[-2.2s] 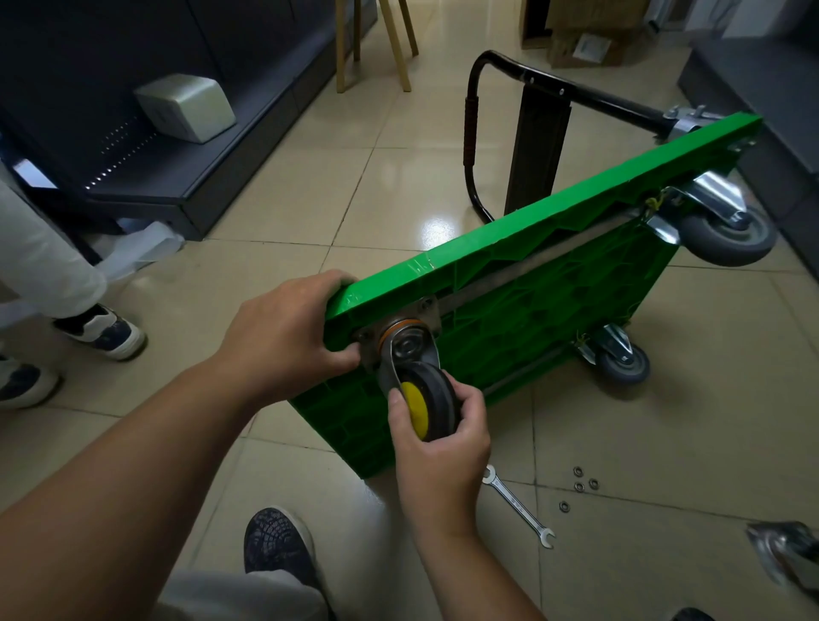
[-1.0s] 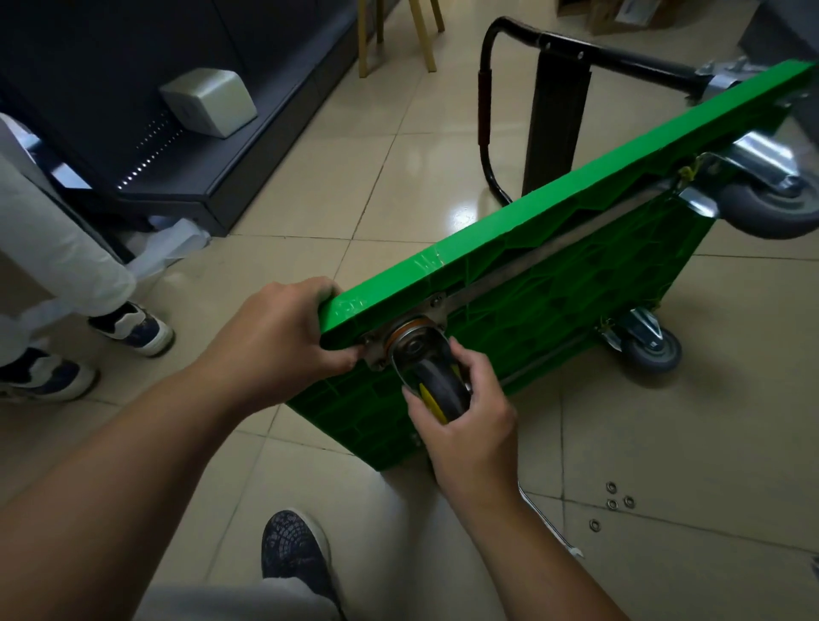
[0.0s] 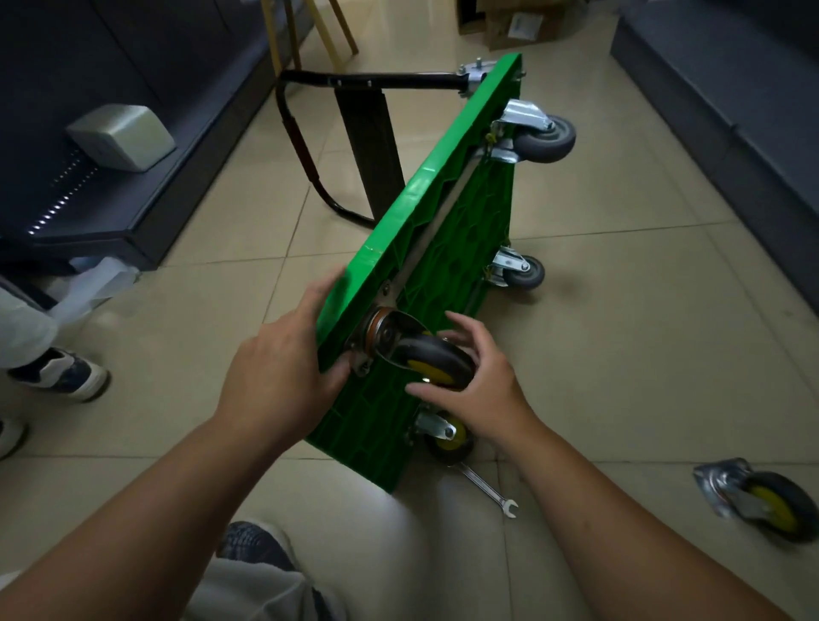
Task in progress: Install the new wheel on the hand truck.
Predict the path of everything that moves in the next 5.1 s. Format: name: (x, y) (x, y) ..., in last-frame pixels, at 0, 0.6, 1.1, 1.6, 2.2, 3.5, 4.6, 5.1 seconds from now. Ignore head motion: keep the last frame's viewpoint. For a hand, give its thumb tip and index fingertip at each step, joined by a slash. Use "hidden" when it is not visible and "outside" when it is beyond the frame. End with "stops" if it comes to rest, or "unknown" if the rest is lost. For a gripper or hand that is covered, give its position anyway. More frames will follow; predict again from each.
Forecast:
green platform hand truck: (429, 253) (417, 271) (413, 270) (416, 273) (425, 263) (434, 262) (424, 261) (424, 261)
black caster wheel with yellow hub: (425, 356) (431, 354) (427, 355) (426, 357) (451, 366) (448, 337) stops
small steel nut: (516, 475) (516, 475) (515, 473) (501, 448) (497, 394) (399, 355) (392, 358) (390, 357)
left hand: (355, 354)/(342, 262) (356, 358)/(367, 267) (355, 361)/(364, 270) (358, 355)/(365, 265) (389, 354)/(380, 260) (390, 346)/(385, 248) (364, 303)/(385, 248) (369, 310)/(389, 257)
right hand: (412, 395)/(442, 324) (520, 508)/(537, 491) (517, 481)/(521, 483) (504, 458)/(505, 452) (512, 400)/(509, 392) (402, 365)/(402, 346) (396, 370)/(396, 358) (395, 368)/(399, 360)

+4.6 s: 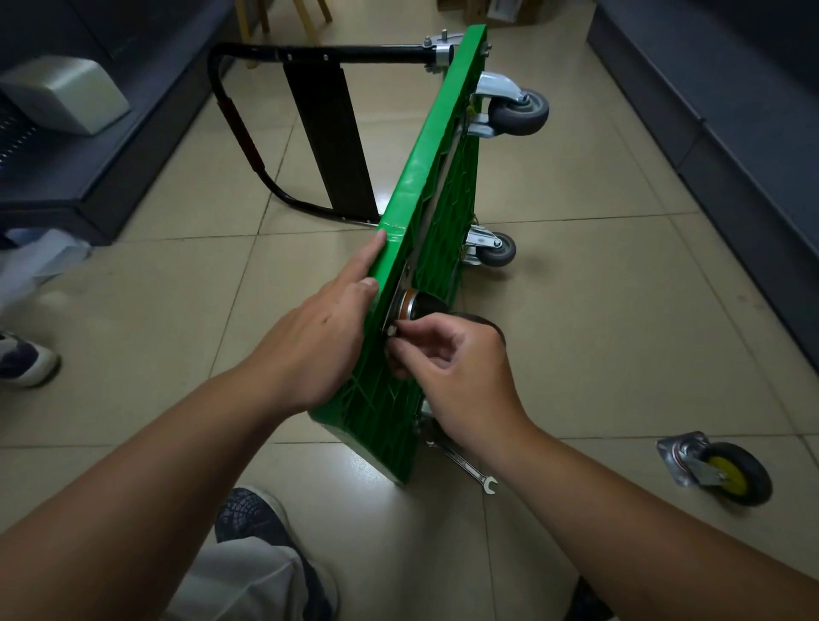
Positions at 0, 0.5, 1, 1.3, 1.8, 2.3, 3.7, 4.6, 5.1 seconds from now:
black caster wheel with yellow hub: (448, 318) (447, 317) (458, 324) (464, 328) (450, 318) (452, 316) (464, 327) (464, 328) (445, 317)
right hand: (391, 345)/(391, 333) (390, 343)/(394, 334) (391, 340)/(393, 336) (387, 361)/(396, 330) (392, 337)/(392, 339) (393, 340)/(397, 330) (398, 342)/(397, 332) (393, 327)/(397, 336) (394, 330)/(392, 343)

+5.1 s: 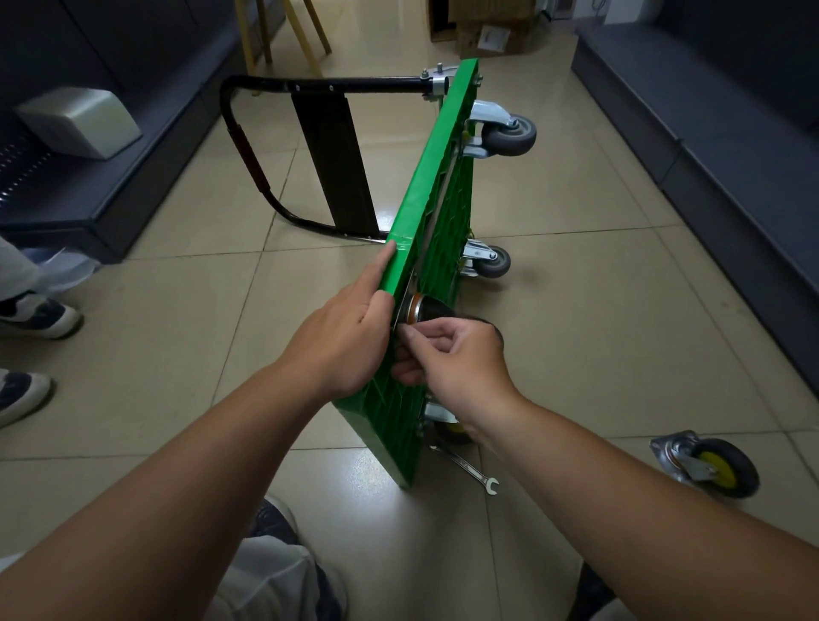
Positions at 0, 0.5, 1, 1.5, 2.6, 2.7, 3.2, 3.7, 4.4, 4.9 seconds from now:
green platform hand truck: (426, 245) (424, 241) (406, 240) (410, 243) (437, 241) (439, 240) (443, 233) stops
black caster wheel with yellow hub: (448, 315) (453, 335) (439, 320) (441, 319) (468, 335) stops
silver open-end wrench: (463, 465) (463, 465) (452, 446) (454, 464) (476, 372) (465, 374) (437, 356) (446, 357) (465, 355) (439, 346)
left hand: (382, 285)/(393, 230) (404, 305)/(395, 228) (399, 306)/(394, 226) (398, 309)/(395, 230) (410, 277)/(400, 228) (413, 279)/(400, 224) (410, 296)/(408, 216) (410, 288)/(408, 210) (415, 290)/(410, 212) (408, 289)/(406, 212)
right hand: (402, 328)/(401, 341) (471, 442)/(474, 436) (459, 485)/(464, 454) (466, 506)/(469, 484) (456, 394)/(438, 383) (439, 393)/(432, 384) (405, 381)/(393, 364) (408, 382)/(393, 384) (430, 380)/(419, 384) (405, 374)/(392, 376)

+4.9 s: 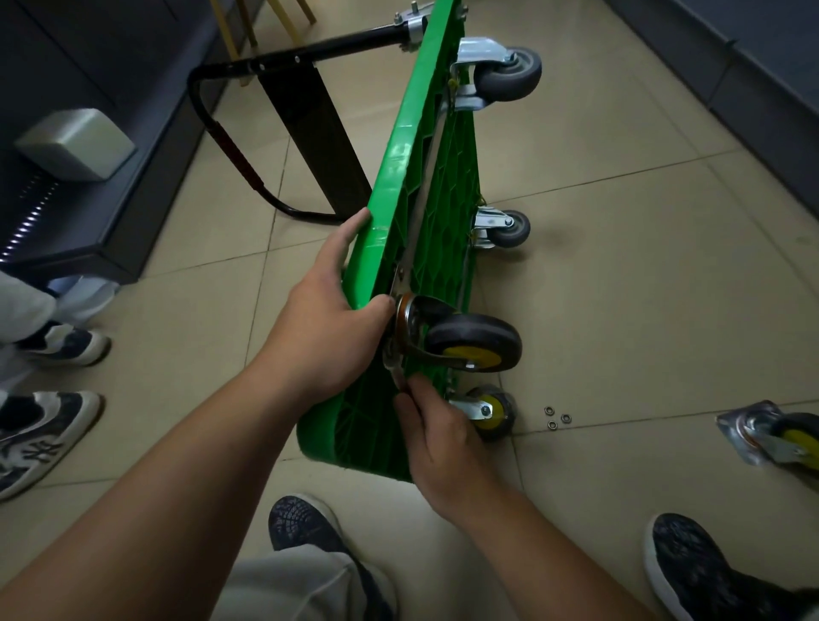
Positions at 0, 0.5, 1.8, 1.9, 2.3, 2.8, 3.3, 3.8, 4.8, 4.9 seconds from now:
silver open-end wrench: (403, 388) (389, 465) (397, 388) (398, 458) (451, 406) (416, 372) (408, 381) (402, 471) (414, 378) (411, 381)
right hand: (395, 395)/(385, 395) (376, 382)/(372, 455) (390, 388)/(382, 431) (392, 370)/(385, 421) (443, 420)/(445, 464) (412, 369)/(404, 375) (398, 389)/(392, 400) (385, 385)/(394, 465) (404, 383)/(413, 405) (396, 387)/(403, 409)

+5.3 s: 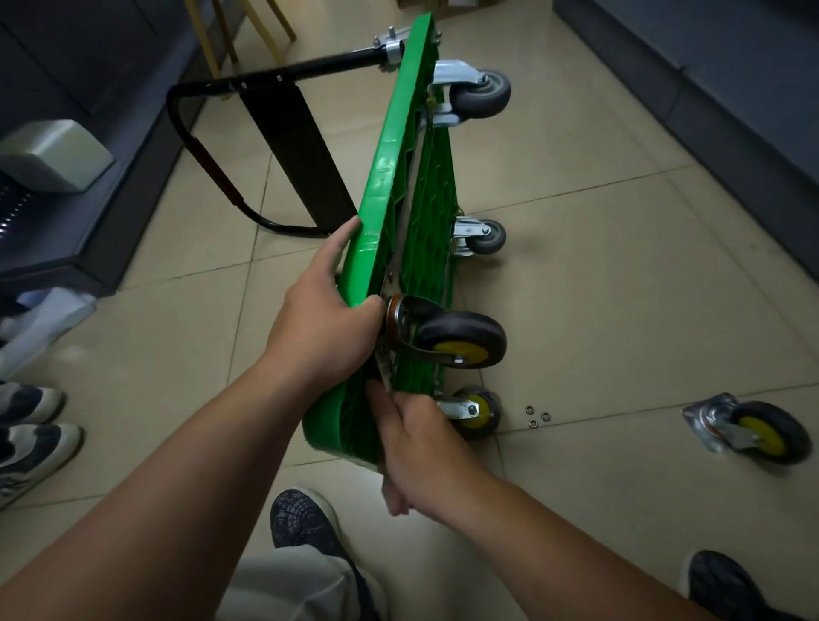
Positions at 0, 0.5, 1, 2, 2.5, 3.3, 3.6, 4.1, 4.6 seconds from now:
silver open-end wrench: (386, 382) (408, 405) (397, 373) (433, 400) (400, 370) (394, 387) (417, 385) (400, 369) (388, 445)
right hand: (369, 382)/(368, 434) (421, 410)/(401, 438) (396, 376)/(382, 382) (440, 412)/(439, 448) (400, 372)/(393, 387) (394, 383)/(411, 467) (423, 391)/(429, 416) (401, 374)/(390, 393) (389, 347)/(372, 417)

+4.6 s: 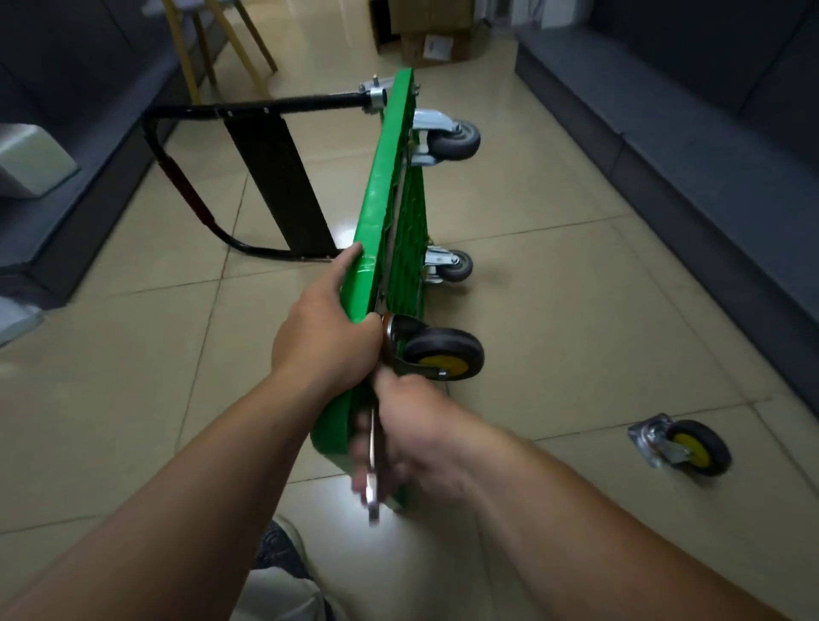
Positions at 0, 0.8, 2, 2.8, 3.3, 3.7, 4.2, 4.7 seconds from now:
silver open-end wrench: (374, 448) (393, 389) (421, 391) (383, 448) (444, 408) (396, 377) (382, 388) (380, 385)
right hand: (376, 359)/(360, 422) (393, 389)/(393, 403) (427, 401)/(427, 428) (360, 402)/(366, 459) (463, 415)/(450, 450) (403, 379)/(399, 399) (377, 397)/(376, 420) (374, 391)/(381, 428)

